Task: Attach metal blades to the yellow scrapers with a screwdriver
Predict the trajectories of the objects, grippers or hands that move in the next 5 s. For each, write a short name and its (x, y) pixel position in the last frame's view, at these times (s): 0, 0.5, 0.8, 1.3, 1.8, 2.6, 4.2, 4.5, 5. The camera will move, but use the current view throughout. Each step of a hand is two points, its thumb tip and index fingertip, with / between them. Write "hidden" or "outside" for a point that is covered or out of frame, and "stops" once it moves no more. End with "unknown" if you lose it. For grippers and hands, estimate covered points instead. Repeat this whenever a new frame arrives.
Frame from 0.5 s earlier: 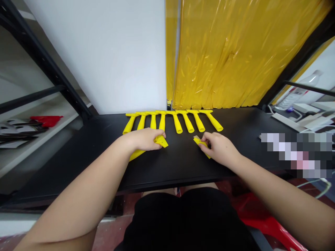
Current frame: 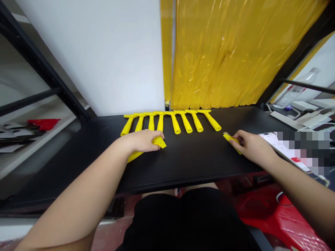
yellow scraper: (154, 144) (154, 143) (154, 144) (160, 139) (181, 122) (228, 115) (231, 119) stops
yellow clamp plate: (231, 142) (231, 121) (224, 116) (225, 117) (228, 119) hidden hidden hidden hidden
metal blade: (230, 137) hidden hidden hidden (235, 120) stops
yellow scraper: (211, 120) (211, 120) (211, 120) (211, 120) (211, 120) (211, 120) (211, 116) (202, 109) (156, 127)
left hand: (159, 148)/(163, 140) (159, 148)/(163, 139) (161, 149)/(165, 141) (165, 110)/(162, 112) (172, 131)/(161, 104) (169, 134)/(171, 132) (168, 136)/(170, 136) (174, 136)/(175, 135) (165, 119)/(164, 116)
right hand: (229, 141)/(234, 141) (231, 122)/(235, 121) (224, 118)/(227, 117) (210, 121)/(209, 122) (188, 137)/(189, 130) (220, 118)/(224, 119) (211, 121)/(214, 118) (207, 119)/(211, 117) (193, 126)/(200, 119)

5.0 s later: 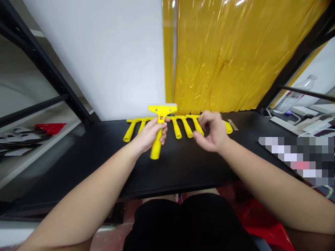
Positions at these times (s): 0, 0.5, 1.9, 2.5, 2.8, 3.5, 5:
yellow scraper: (159, 132) (170, 147) (173, 151) stops
metal blade: (163, 105) (187, 140) (190, 150) stops
small screwdriver: hidden (204, 118) (186, 129) (185, 130) (186, 129) (186, 130) (189, 132)
left hand: (167, 124)/(166, 121) (176, 152)/(174, 145) (176, 156)/(178, 150) stops
right hand: (194, 131)/(200, 125) (207, 106)/(202, 108) (182, 125)/(189, 123) (183, 123)/(189, 123) (185, 121)/(185, 120) (186, 115)/(189, 122) (186, 113)/(185, 123)

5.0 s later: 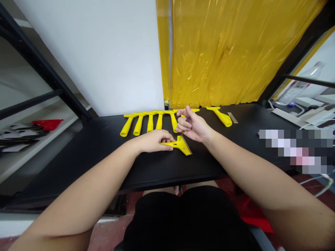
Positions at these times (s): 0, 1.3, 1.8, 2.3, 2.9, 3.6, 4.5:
yellow scraper: (168, 144) (167, 145) (164, 147) (164, 147) (164, 155) (167, 144) (166, 145)
metal blade: (187, 145) (189, 149) (189, 152) (186, 150) (183, 149) (188, 149) (189, 149)
small screwdriver: (186, 125) (192, 135) (188, 141) (185, 143) (186, 142) (186, 138) (186, 139)
right hand: (182, 105)/(182, 116) (195, 120)/(196, 129) (192, 124)/(195, 131) (189, 131)/(194, 134) (190, 129)/(193, 134) (184, 118)/(188, 124) (187, 121)/(187, 127)

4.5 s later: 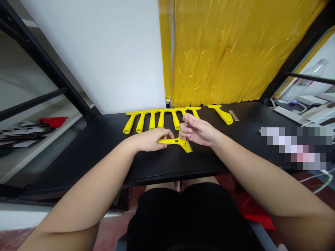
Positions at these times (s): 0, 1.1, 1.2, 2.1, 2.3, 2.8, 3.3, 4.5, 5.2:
yellow scraper: (167, 142) (167, 141) (167, 141) (167, 141) (167, 141) (167, 138) (166, 137) (162, 127) (160, 126)
small screwdriver: (187, 135) (187, 135) (186, 135) (188, 134) (188, 133) (200, 122) (200, 123) (196, 120) (182, 131)
left hand: (166, 146)/(172, 140) (166, 147)/(173, 140) (166, 146)/(173, 140) (166, 147)/(173, 140) (166, 147)/(173, 140) (166, 143)/(172, 137) (167, 142)/(173, 135) (163, 124)/(167, 120) (163, 124)/(165, 122)
right hand: (188, 118)/(188, 123) (188, 115)/(187, 122) (187, 116)/(189, 126) (187, 115)/(189, 129) (190, 113)/(187, 124) (213, 94)/(205, 109) (202, 102)/(200, 113) (187, 122)/(190, 121) (181, 133)/(174, 132)

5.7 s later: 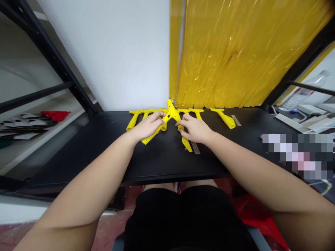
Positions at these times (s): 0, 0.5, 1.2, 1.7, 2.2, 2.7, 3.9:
yellow scraper: (162, 125) (155, 121) (153, 119) (154, 120) (151, 145) stops
small screwdriver: (182, 128) (178, 126) (178, 119) (179, 124) (189, 123) (190, 122) (190, 130)
small screws and nuts: hidden hidden (186, 149) (178, 138) (186, 148) (186, 148) (181, 141)
left hand: (164, 121)/(166, 119) (157, 118)/(160, 115) (155, 115)/(157, 112) (156, 116)/(159, 113) (154, 145)/(158, 141) (166, 134)/(165, 131) (176, 139)/(181, 138)
right hand: (181, 130)/(177, 127) (179, 131)/(173, 127) (174, 115)/(172, 113) (174, 117)/(173, 115) (184, 114)/(186, 116) (185, 111)/(187, 114) (192, 138)/(187, 134)

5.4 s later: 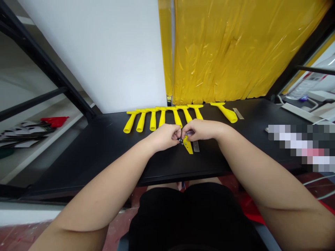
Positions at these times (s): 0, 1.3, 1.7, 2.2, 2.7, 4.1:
yellow clamp plate: (187, 144) (186, 140) (179, 143) (181, 147) (187, 144) (218, 136)
metal blade: (196, 146) (196, 146) (196, 146) (196, 146) (196, 146) (227, 136)
small screwdriver: (187, 134) (192, 128) (185, 131) (183, 135) (199, 127) (234, 140)
small screws and nuts: (180, 141) (192, 146) (192, 146) (192, 146) (192, 146) hidden
left hand: (176, 142)/(179, 140) (180, 145)/(181, 140) (169, 129)/(172, 123) (171, 134)/(175, 128) (177, 143)/(183, 140) (214, 134)/(213, 134)
right hand: (190, 141)/(183, 141) (192, 136)/(189, 135) (183, 137)/(180, 139) (182, 139)/(178, 143) (195, 131)/(192, 130) (223, 143)/(225, 137)

